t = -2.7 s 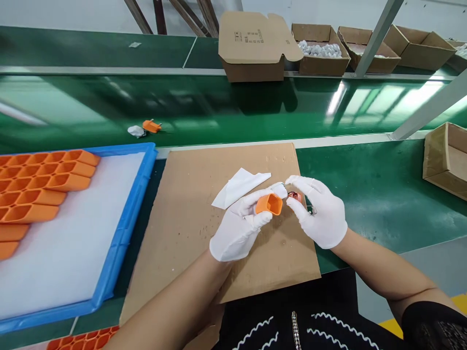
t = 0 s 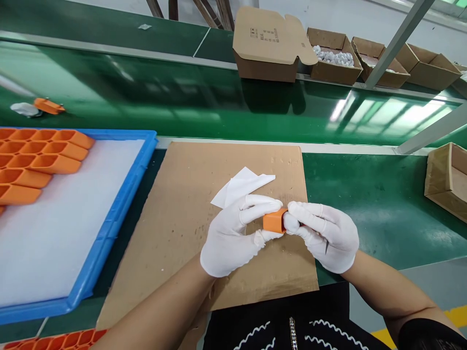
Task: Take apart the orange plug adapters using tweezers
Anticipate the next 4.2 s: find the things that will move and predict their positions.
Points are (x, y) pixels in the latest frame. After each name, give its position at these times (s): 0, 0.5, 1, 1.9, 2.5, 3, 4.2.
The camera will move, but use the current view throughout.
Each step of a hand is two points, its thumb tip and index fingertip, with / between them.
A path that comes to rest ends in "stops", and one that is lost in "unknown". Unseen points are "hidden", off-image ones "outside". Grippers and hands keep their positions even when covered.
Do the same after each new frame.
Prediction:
orange adapter housing: (274, 222) (276, 218) (278, 218) (284, 230) (277, 213) (281, 218) (276, 214)
orange plug with wired circuit board: (293, 223) (300, 220) (305, 219) (300, 237) (294, 219) (288, 242) (291, 235)
metal tweezers: hidden hidden (330, 234) (325, 221) (322, 213) (319, 213) (292, 207)
left hand: (280, 232)/(283, 209) (285, 230)/(284, 206) (285, 230)/(283, 207) (285, 231)/(299, 217) (281, 216)/(286, 200) (284, 223)/(288, 205) (283, 226)/(281, 204)

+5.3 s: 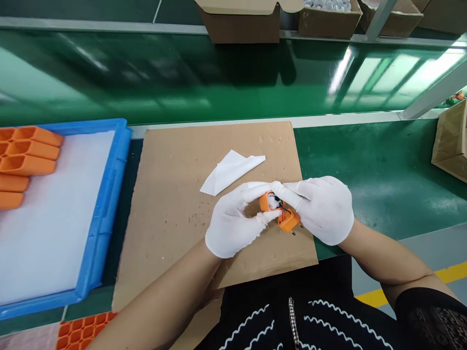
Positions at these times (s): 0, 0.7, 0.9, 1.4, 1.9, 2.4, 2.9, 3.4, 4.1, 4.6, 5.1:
orange adapter housing: (269, 202) (269, 199) (269, 198) (267, 194) (268, 194) (268, 194) (268, 194) (270, 194) (271, 199) (275, 208) (275, 209)
orange plug with wired circuit board: (287, 220) (283, 216) (282, 215) (277, 206) (278, 205) (278, 205) (277, 206) (278, 206) (275, 224) (278, 230) (280, 231)
metal tweezers: (281, 202) (298, 199) (301, 200) (294, 198) (297, 197) (298, 197) (297, 197) (295, 197) (308, 190) (298, 194) (299, 194)
left hand: (277, 210)/(280, 188) (278, 208)/(278, 187) (278, 205)/(279, 186) (269, 195)/(277, 184) (268, 190)/(278, 186) (269, 192)/(278, 184) (265, 191)/(281, 188) (266, 192)/(266, 207) (282, 212)/(284, 190) (285, 223)/(282, 214) (288, 222)/(283, 213)
right hand: (292, 196)/(273, 185) (292, 198)/(271, 189) (291, 198)/(270, 192) (294, 197)/(271, 192) (298, 197)/(274, 194) (296, 199)/(270, 194) (296, 199)/(269, 195) (293, 199)/(272, 196) (305, 193)/(275, 190) (299, 202)/(272, 201) (299, 201)/(270, 198)

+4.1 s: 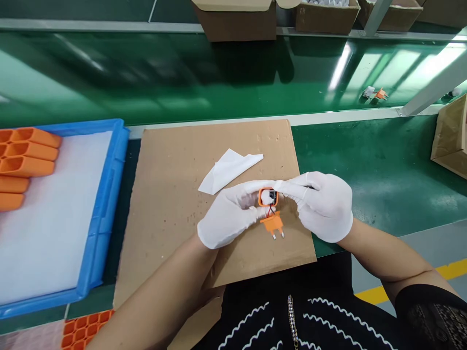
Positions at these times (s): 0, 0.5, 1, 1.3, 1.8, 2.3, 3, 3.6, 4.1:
orange adapter housing: (268, 197) (272, 207) (272, 208) (273, 208) (269, 199) (268, 201) (241, 183) (222, 170) (222, 172)
orange plug with wired circuit board: (272, 222) (275, 228) (277, 229) (277, 230) (278, 220) (281, 214) (242, 181) (215, 158) (215, 157)
metal tweezers: (305, 188) (296, 192) (296, 192) (296, 193) (312, 191) (289, 195) (302, 193) (302, 180) (298, 185)
left hand: (279, 210)/(281, 188) (282, 221)/(279, 212) (285, 220)/(280, 211) (283, 221)/(278, 213) (275, 210)/(277, 176) (277, 209)/(274, 176) unknown
right hand: (302, 191)/(272, 188) (297, 200)/(269, 199) (297, 199)/(267, 197) (297, 198)/(270, 196) (292, 180)/(277, 177) (291, 196)/(275, 190) (288, 183)/(277, 185) (292, 177)/(281, 175) (287, 182)/(276, 181)

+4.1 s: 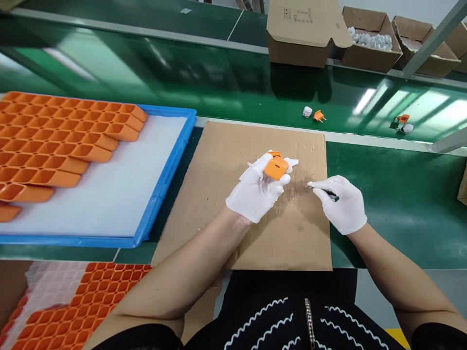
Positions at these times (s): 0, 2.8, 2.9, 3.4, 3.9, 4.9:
orange adapter housing: (276, 168) (119, 80) stops
orange plug with wired circuit board: (274, 155) (134, 76) stops
metal tweezers: (328, 193) hidden hidden (342, 196) (340, 183) (333, 204)
orange adapter housing: (92, 154) (124, 159) (187, 186) (297, 218) (289, 187) (286, 191)
orange plug with wired circuit board: (403, 120) hidden hidden (342, 234) (344, 199) (342, 197)
left hand: (269, 154)/(285, 154) (118, 171)/(137, 157) (158, 189)/(184, 181) (330, 225)/(319, 225) (315, 172)/(310, 186) (315, 192)/(299, 202)

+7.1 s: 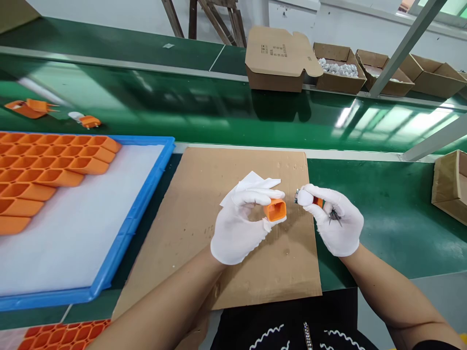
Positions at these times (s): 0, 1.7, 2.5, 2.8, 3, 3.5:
metal tweezers: (334, 216) (326, 225) (316, 213) (321, 219) (320, 220) (309, 224)
orange adapter housing: (275, 210) (276, 206) (285, 218) (289, 224) (289, 223) (283, 211)
orange plug with wired circuit board: (316, 201) (297, 207) (293, 236) (297, 246) (296, 244) (297, 222)
left hand: (282, 218)/(273, 207) (286, 213)/(285, 195) (289, 225)/(293, 212) (291, 233)/(295, 220) (290, 229)/(297, 218) (284, 216)/(290, 206)
right hand: (306, 206)/(310, 189) (303, 210)/(303, 179) (284, 223)/(281, 210) (289, 230)/(281, 230) (285, 226)/(278, 228) (281, 225)/(277, 218)

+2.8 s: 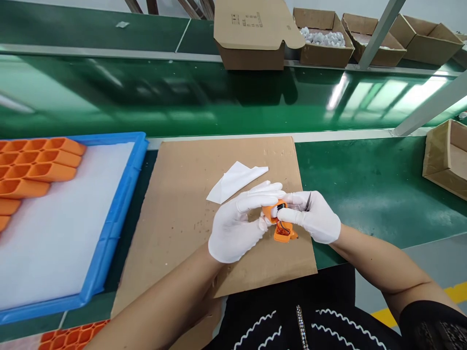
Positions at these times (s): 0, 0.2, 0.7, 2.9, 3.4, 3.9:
metal tweezers: (308, 202) (307, 203) (298, 209) hidden hidden hidden
orange adapter housing: (274, 211) (274, 210) (268, 199) (268, 220) (276, 234) (268, 216)
orange plug with wired circuit board: (284, 231) (284, 230) (285, 208) (285, 235) (288, 255) (285, 231)
left hand: (278, 219)/(279, 205) (278, 216)/(281, 203) (271, 203)/(274, 192) (287, 228)/(281, 198) (296, 245)/(299, 213) (284, 222)/(277, 206)
right hand: (273, 216)/(268, 217) (270, 213)/(266, 216) (268, 212)/(265, 206) unknown

